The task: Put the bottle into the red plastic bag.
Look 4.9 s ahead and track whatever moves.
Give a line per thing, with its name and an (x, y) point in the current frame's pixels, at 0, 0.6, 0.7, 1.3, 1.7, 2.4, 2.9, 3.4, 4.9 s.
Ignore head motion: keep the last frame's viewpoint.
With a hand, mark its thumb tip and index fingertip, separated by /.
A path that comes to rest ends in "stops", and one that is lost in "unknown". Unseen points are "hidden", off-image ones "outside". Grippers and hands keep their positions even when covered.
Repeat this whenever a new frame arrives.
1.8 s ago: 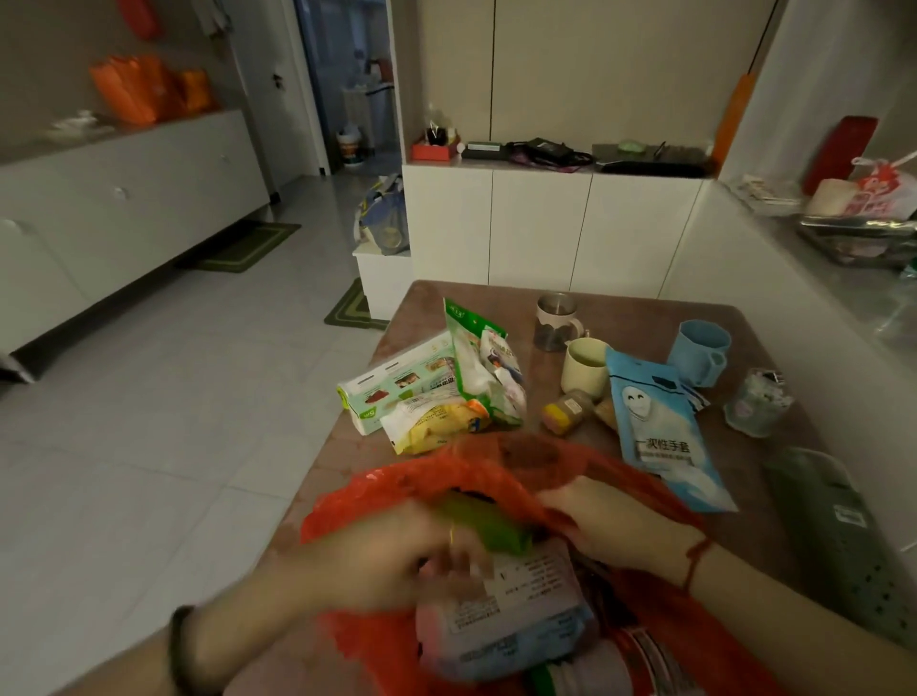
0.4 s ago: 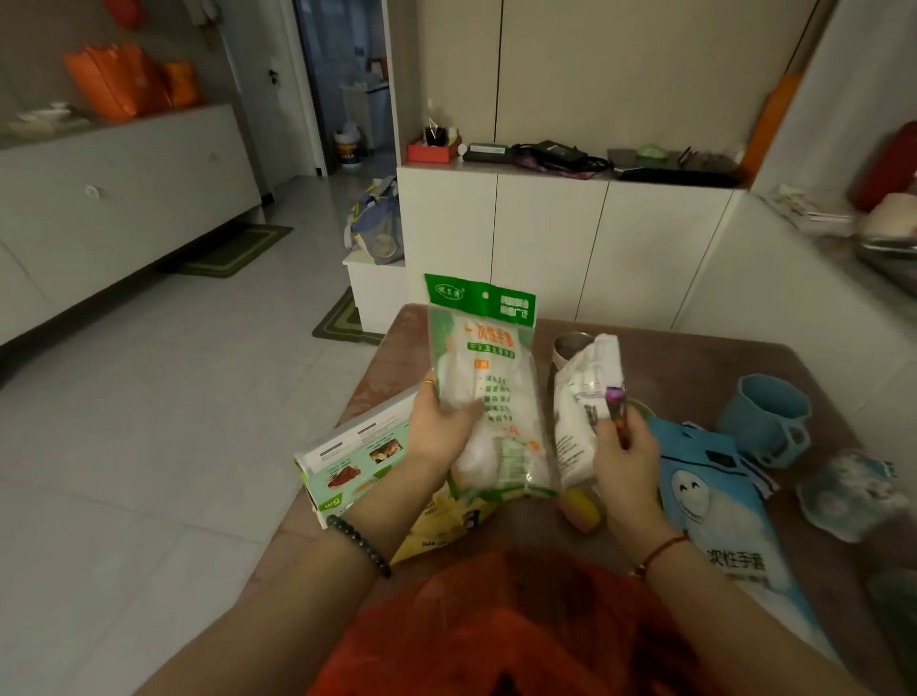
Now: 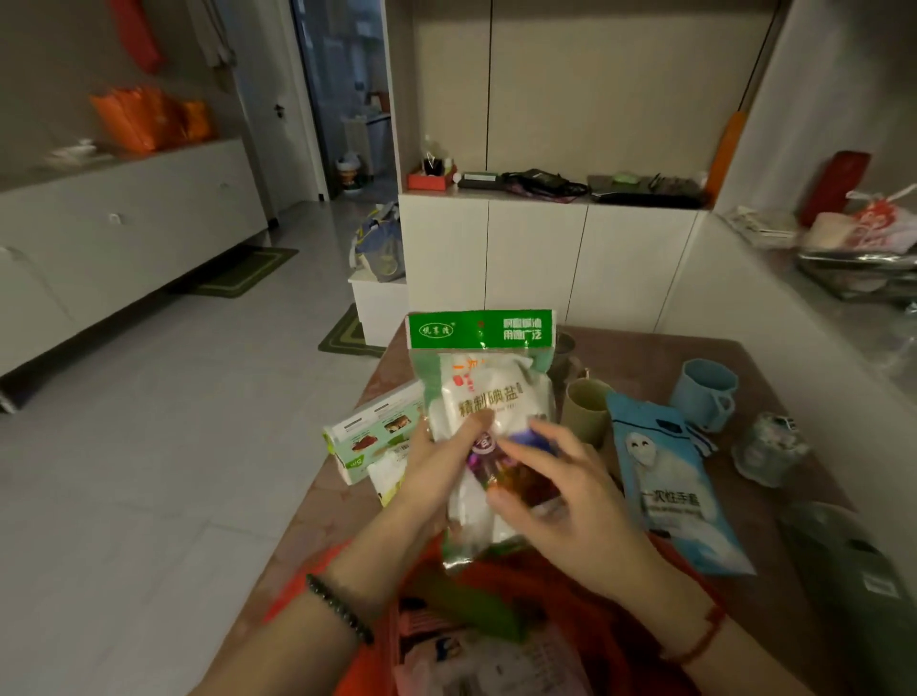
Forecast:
red plastic bag: (502, 624) (460, 634) (413, 643) (553, 627) (544, 624) (508, 593) stops
clear packet with green top: (480, 416) (591, 593) (565, 676) (571, 641) (554, 653) hidden hidden (679, 572) (679, 572)
white salt packet: (494, 445) (670, 607) (634, 695) (610, 612) (579, 612) (594, 624) stops
yellow and white packet: (390, 474) (390, 474) (390, 474) (390, 474) (390, 474) (432, 458) (435, 459) (503, 423) hidden
long pale green box: (380, 438) (380, 438) (380, 438) (380, 438) (380, 438) (380, 438) (380, 438) (380, 438) (421, 406)
roll of cling film: (372, 412) (372, 412) (372, 412) (372, 412) (372, 412) (372, 412) (372, 412) (372, 412) (395, 394)
left hand: (498, 413)/(483, 404) (438, 560)/(417, 474) (399, 553)/(382, 527) (435, 533)/(436, 527) (452, 580)/(451, 571) (423, 477)/(400, 430) (443, 478)/(421, 421) (501, 463)/(471, 386) (409, 443)/(389, 408)
right hand: (483, 501)/(488, 426) (612, 535)/(562, 521) (568, 584)/(540, 575) (633, 550)/(632, 546) (579, 600)/(629, 572) (457, 475)/(443, 401) (442, 466)/(428, 431) (464, 413)/(476, 378) (447, 425)/(447, 380)

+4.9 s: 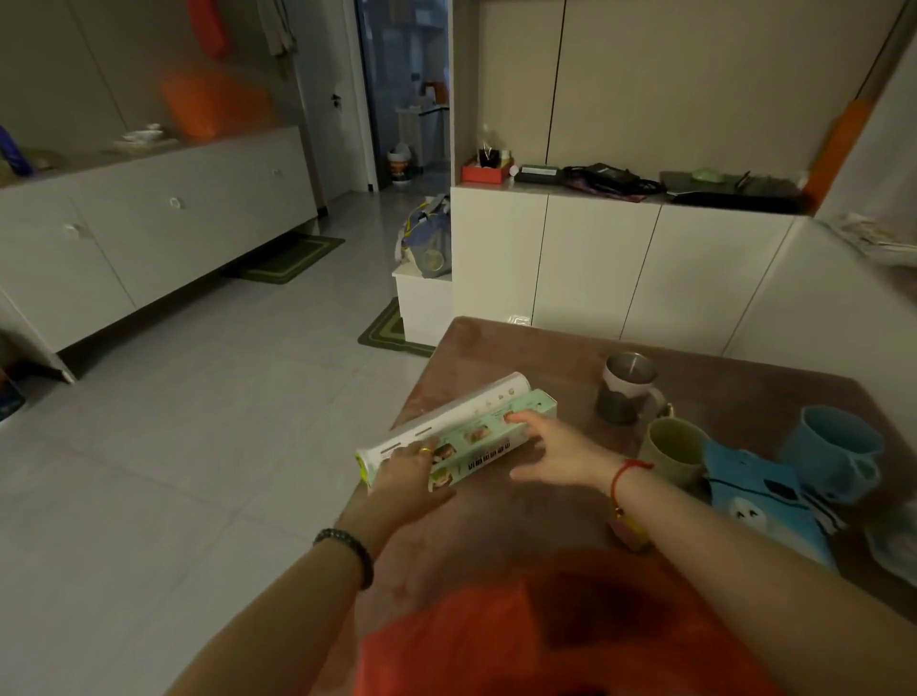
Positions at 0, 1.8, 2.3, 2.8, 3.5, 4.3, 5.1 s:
red plastic bag: (559, 631) (559, 631) (559, 631) (559, 631) (559, 688) outside outside
long pale green box: (473, 442) hidden hidden outside hidden hidden hidden
roll of cling film: (441, 422) hidden hidden (409, 687) outside outside hidden

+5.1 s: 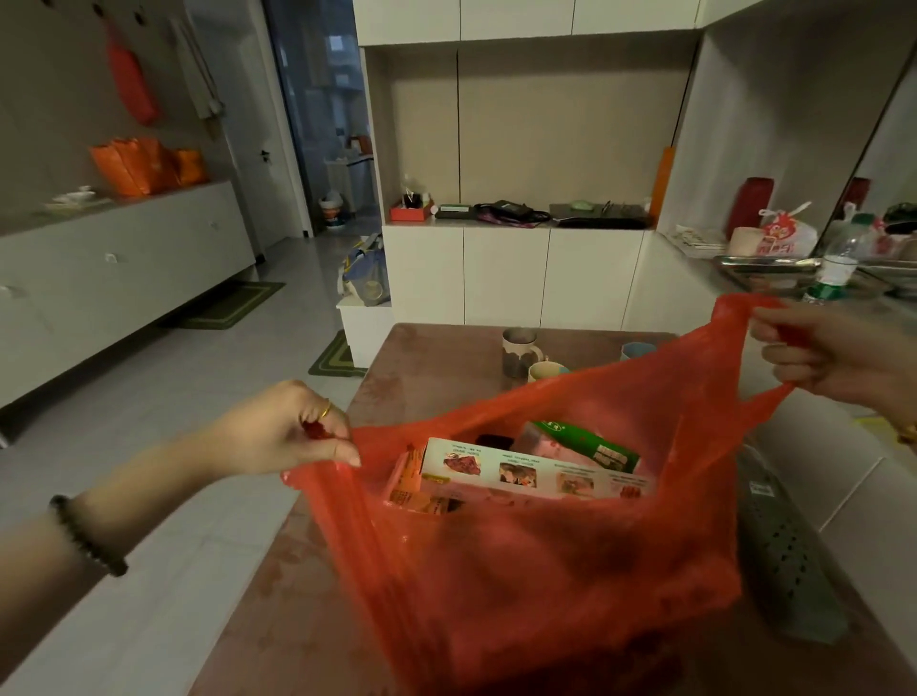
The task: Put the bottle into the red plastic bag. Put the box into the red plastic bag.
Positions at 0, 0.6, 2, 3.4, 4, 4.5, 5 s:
red plastic bag: (537, 531) (532, 500) (579, 424) (579, 424) (516, 543) (524, 503) (516, 459)
brown and beige mug: (520, 353) (520, 353) (484, 307) (474, 434) stops
cream mug with ring handle: (547, 372) (547, 372) (536, 329) (559, 448) (543, 476) (545, 478) (546, 497)
left hand: (364, 459)/(355, 463) (471, 383)/(452, 404) (505, 306)/(471, 292) (495, 466)/(464, 413) (448, 342)/(447, 364) (458, 343)/(447, 367) (461, 355)/(451, 377)
right hand: (755, 315)/(747, 330) (679, 371)/(689, 308) (527, 328)/(541, 299) (564, 428)/(582, 405) (549, 481)/(548, 423) (561, 457)/(557, 408) (570, 347)/(564, 323)

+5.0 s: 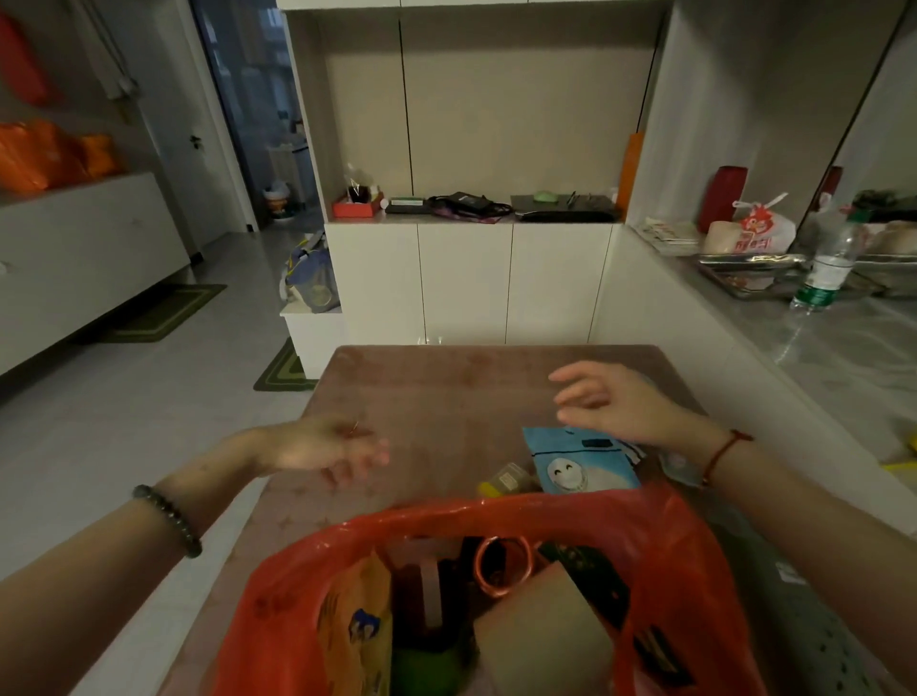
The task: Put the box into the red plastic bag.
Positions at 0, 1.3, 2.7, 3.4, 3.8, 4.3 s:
red plastic bag: (487, 603) (505, 681) (494, 621) stops
blue packet of disposable gloves: (580, 462) (580, 462) (591, 485) (517, 396) (444, 415) (460, 436)
orange-yellow sponge: hidden hidden (539, 470) (539, 470) (565, 492) (579, 453)
blue and white striped sponge: (632, 453) (632, 453) (632, 453) (632, 453) (632, 453) (585, 409)
left hand: (401, 444)/(390, 468) (470, 588)/(460, 474) (538, 429)/(521, 437) (514, 409)/(509, 401) (448, 417)/(439, 419) (459, 433)/(454, 434)
right hand: (553, 417)/(543, 379) (485, 561)/(466, 437) (606, 494)/(642, 473) (565, 383)/(555, 390) (564, 492)/(580, 468) (574, 446)/(579, 426)

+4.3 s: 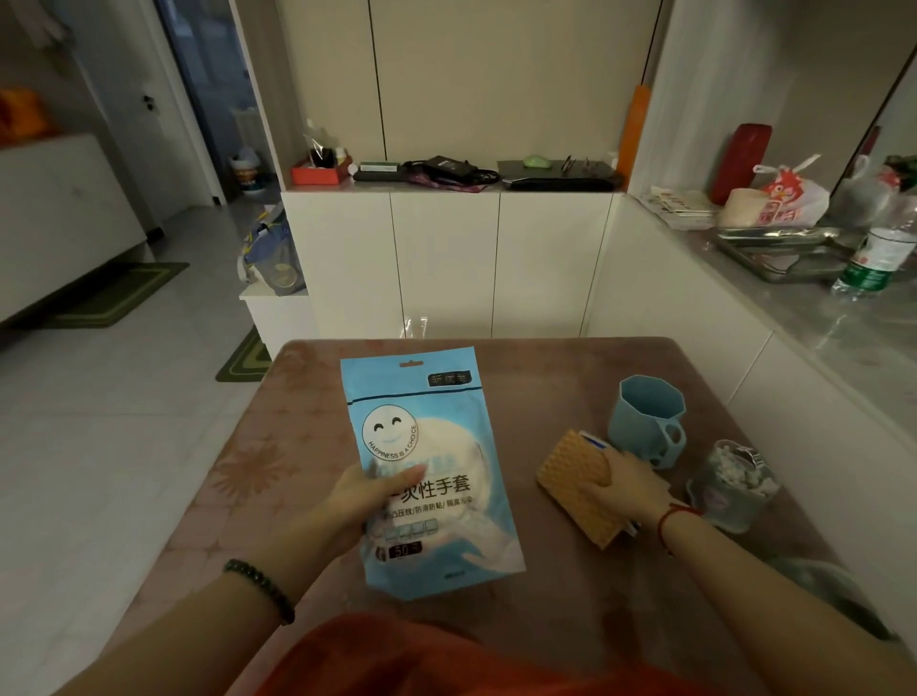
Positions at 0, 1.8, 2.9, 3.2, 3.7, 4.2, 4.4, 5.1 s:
red plastic bag: (444, 664) (444, 664) (444, 664) (444, 664) outside outside (460, 655) (403, 622)
blue packet of disposable gloves: (430, 471) (451, 685) outside (478, 660) stops
blue and white striped sponge: (602, 448) hidden (433, 540) stops
left hand: (425, 477)/(421, 473) outside unknown
right hand: (580, 482)/(585, 451) outside unknown

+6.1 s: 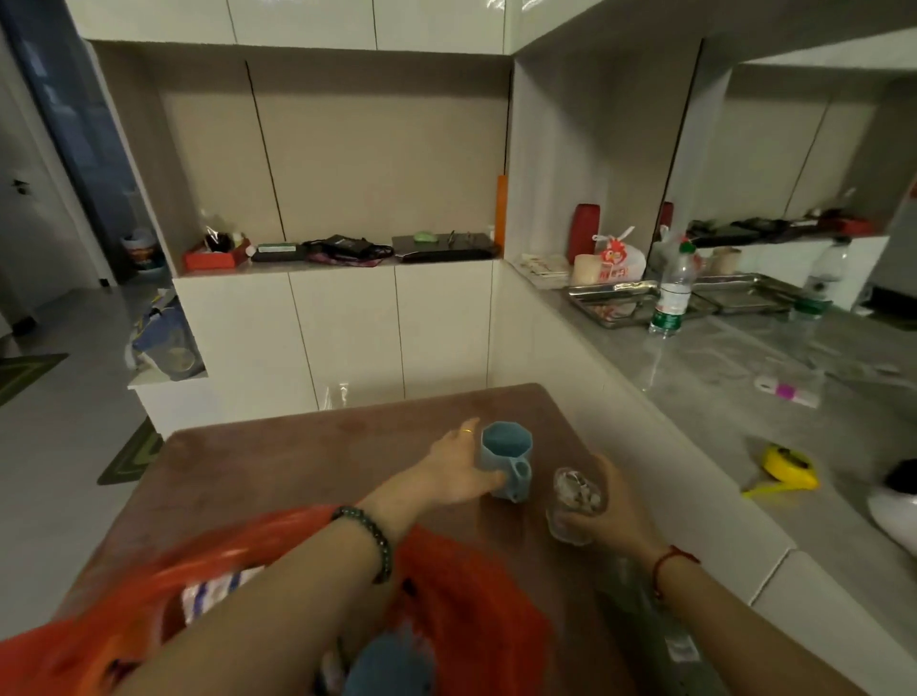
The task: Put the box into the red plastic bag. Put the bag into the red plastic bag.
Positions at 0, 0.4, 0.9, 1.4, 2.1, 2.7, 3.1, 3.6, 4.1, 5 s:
red plastic bag: (372, 610) (372, 610) (372, 610) (372, 610) (372, 610) outside outside outside outside outside
light blue cup: (506, 459) (510, 463) (497, 480) (364, 385) outside outside stops
clear cotton swab container: (575, 505) (575, 499) (573, 503) (534, 466) outside outside outside outside stops
green perforated case: (659, 639) (659, 639) (659, 639) (659, 639) (659, 639) (659, 639) (659, 639) (665, 616) (675, 600) (362, 689)
left hand: (509, 473)/(476, 412) (536, 468)/(516, 400) (519, 488)/(500, 437) (381, 401)/(334, 334) outside outside outside outside outside outside
right hand: (548, 523)/(590, 454) (542, 515)/(604, 486) (544, 520)/(575, 495) (502, 528)/(526, 446) outside/(183, 690) outside/(203, 691) outside outside/(728, 693) outside outside

